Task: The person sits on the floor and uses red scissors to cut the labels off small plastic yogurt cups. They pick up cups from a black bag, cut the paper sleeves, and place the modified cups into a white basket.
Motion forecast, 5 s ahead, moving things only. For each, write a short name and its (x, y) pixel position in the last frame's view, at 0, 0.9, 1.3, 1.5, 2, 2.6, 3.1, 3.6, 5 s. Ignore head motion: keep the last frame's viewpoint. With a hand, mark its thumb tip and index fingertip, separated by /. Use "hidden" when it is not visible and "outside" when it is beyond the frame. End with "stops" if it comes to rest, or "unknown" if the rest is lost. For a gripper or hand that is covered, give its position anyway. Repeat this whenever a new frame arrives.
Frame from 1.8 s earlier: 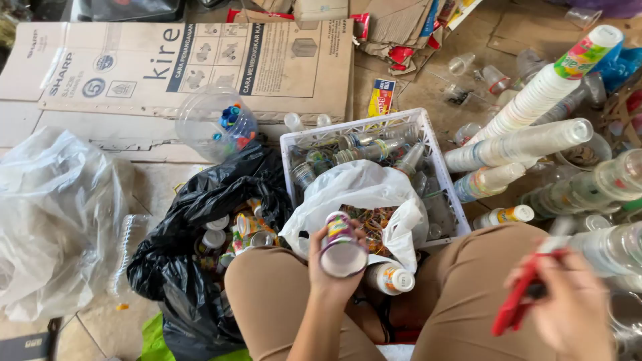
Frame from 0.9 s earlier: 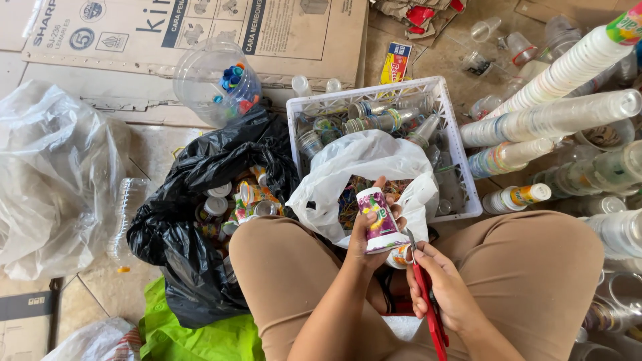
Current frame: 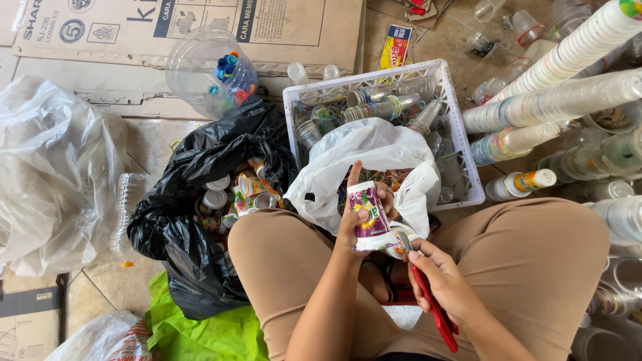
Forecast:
purple-labeled plastic cup: (369, 215) (369, 211) (374, 215) (370, 213) (371, 221) (378, 218) (363, 203) (378, 214) (380, 213)
red-handled cutter: (427, 293) (425, 295) (426, 295) (428, 294) (418, 268) (424, 261) (434, 282) (438, 283) (431, 282)
left hand: (365, 216)/(359, 161) (371, 212)/(351, 156) (380, 218)/(354, 159) (378, 216)/(349, 160) (375, 227)/(373, 165) (380, 220)/(385, 170) (363, 204)/(348, 158) (384, 218)/(373, 164) (394, 215)/(367, 163)
right hand: (414, 253)/(404, 260) (413, 254)/(403, 263) (413, 253)/(403, 259) (413, 253)/(401, 257) (409, 265)/(398, 258) (413, 261)/(410, 253) (414, 253)/(404, 248) (419, 252)/(407, 254) (417, 245)/(405, 244)

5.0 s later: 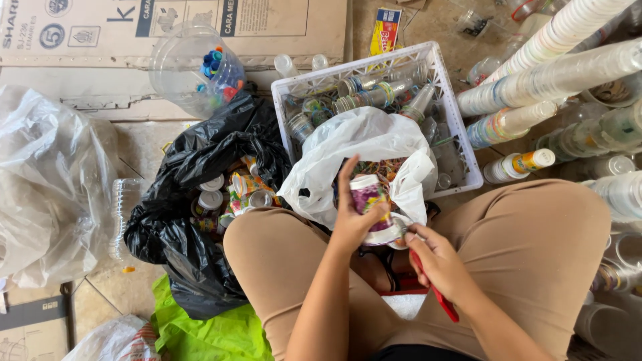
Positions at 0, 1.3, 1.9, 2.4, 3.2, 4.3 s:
purple-labeled plastic cup: (372, 208) (352, 195) (332, 188) (341, 188) (346, 192) (353, 193)
red-handled cutter: (427, 273) (432, 249) (408, 188) (417, 197) (415, 240) (414, 228)
left hand: (386, 209)/(356, 158) (359, 183)/(325, 162) (331, 172)/(302, 163) (343, 173)/(319, 161) (355, 184)/(328, 156) (358, 184)/(331, 160)
right hand: (412, 237)/(400, 236) (416, 219)/(416, 235) (385, 201)/(410, 180) (400, 192)/(400, 172) (395, 217)/(390, 226) (396, 218)/(395, 229)

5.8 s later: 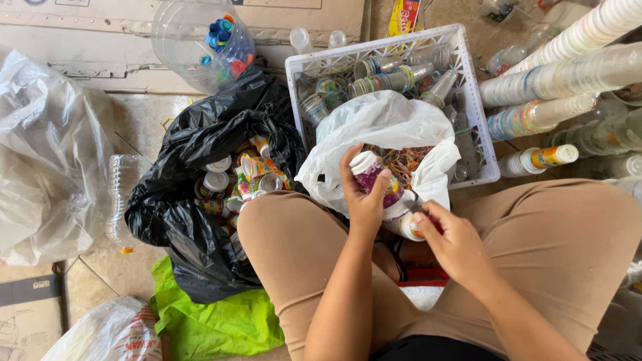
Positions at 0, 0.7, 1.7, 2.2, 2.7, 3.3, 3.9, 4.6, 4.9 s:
purple-labeled plastic cup: (379, 185) (396, 184) (386, 186) (389, 188) (385, 185) (376, 185) (380, 186) (387, 179) (389, 182)
red-handled cutter: (434, 223) (455, 244) (446, 248) (446, 245) (438, 221) (429, 230) (442, 239) (439, 230) (439, 226)
left hand: (385, 171)/(356, 145) (399, 178)/(359, 154) (399, 182)/(363, 146) (397, 182)/(358, 146) (397, 177)/(355, 147) (381, 176)/(345, 154) (385, 186)/(342, 154) (399, 186)/(370, 145) (400, 192)/(377, 146)
right hand: (414, 215)/(414, 218) (438, 205)/(429, 214) (429, 212)/(419, 217) (428, 213)/(419, 217) (424, 214)/(417, 220) (414, 218)/(408, 226) (422, 211)/(414, 219) (422, 218)/(415, 223) (424, 224)/(421, 229)

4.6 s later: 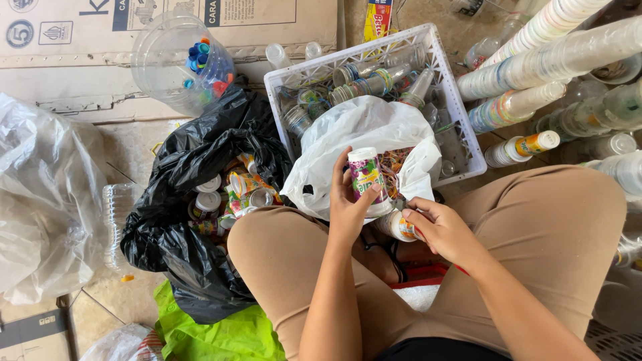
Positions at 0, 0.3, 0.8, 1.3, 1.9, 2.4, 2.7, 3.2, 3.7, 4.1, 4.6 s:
red-handled cutter: (426, 227) (425, 223) (421, 224) (417, 247) (422, 243) (421, 247) (429, 242) (421, 238) (417, 223) (434, 232) (448, 228)
left hand: (379, 187)/(349, 149) (381, 193)/(356, 149) (377, 191)/(355, 151) (370, 183)/(332, 159) (372, 185)/(333, 159) (373, 186)/(330, 162) (370, 185)/(330, 162) (369, 185)/(329, 163) (371, 181)/(324, 174) (371, 184)/(335, 166) (358, 184)/(321, 171)
right hand: (408, 216)/(403, 221) (410, 222)/(408, 227) (407, 226)/(401, 225) (399, 218)/(389, 222) (406, 212)/(396, 219) (404, 215)/(395, 222) (412, 207)/(401, 214) (402, 213)/(394, 219) (402, 215)/(396, 220) (421, 195)/(413, 198) (421, 195)/(422, 193)

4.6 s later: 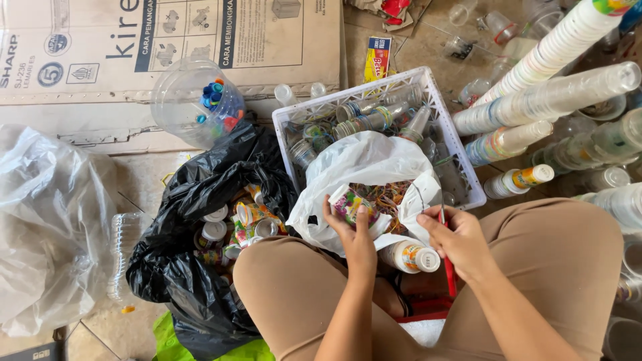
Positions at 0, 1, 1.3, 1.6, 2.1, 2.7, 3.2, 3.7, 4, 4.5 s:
red-handled cutter: (447, 253) (425, 259) (426, 263) (424, 264) (429, 260) (427, 265) (426, 259) (428, 257) (424, 243) (431, 231)
left hand: (359, 210)/(324, 197) (355, 211)/(339, 198) (353, 212)/(331, 201) (358, 212)/(334, 200) (366, 213)/(341, 199) (364, 211)/(337, 199) (370, 210)/(343, 201) (369, 211)/(341, 200) (371, 213)/(348, 200) (374, 205)/(338, 197)
right hand: (420, 220)/(421, 218) (403, 228)/(394, 232) (404, 231)/(394, 237) (405, 229)/(394, 236) (411, 230)/(401, 236) (409, 231)/(398, 235) (409, 228)/(398, 232) (413, 224)/(402, 228) (401, 236)/(398, 230) (408, 214)/(407, 206)

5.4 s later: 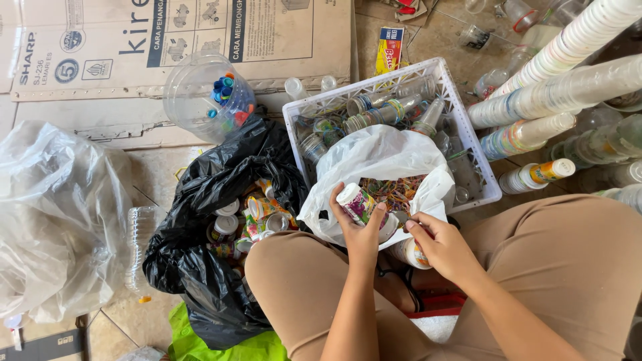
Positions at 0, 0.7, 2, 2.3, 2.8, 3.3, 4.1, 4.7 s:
red-handled cutter: (431, 249) (427, 256) (427, 260) (428, 261) (430, 262) (429, 262) (424, 256) (436, 272)
left hand: (385, 203)/(344, 186) (376, 206)/(349, 184) (371, 206)/(346, 185) (373, 207)/(346, 184) (375, 204)/(348, 184) (373, 203)/(346, 185) (369, 204)/(340, 191) (382, 209)/(342, 184)
right hand: (412, 227)/(405, 234) (412, 228)/(403, 238) (410, 230)/(401, 242) (411, 230)/(402, 241) (411, 233)/(400, 238) (410, 234)/(400, 238) (405, 239)/(401, 244) (415, 230)/(403, 238)

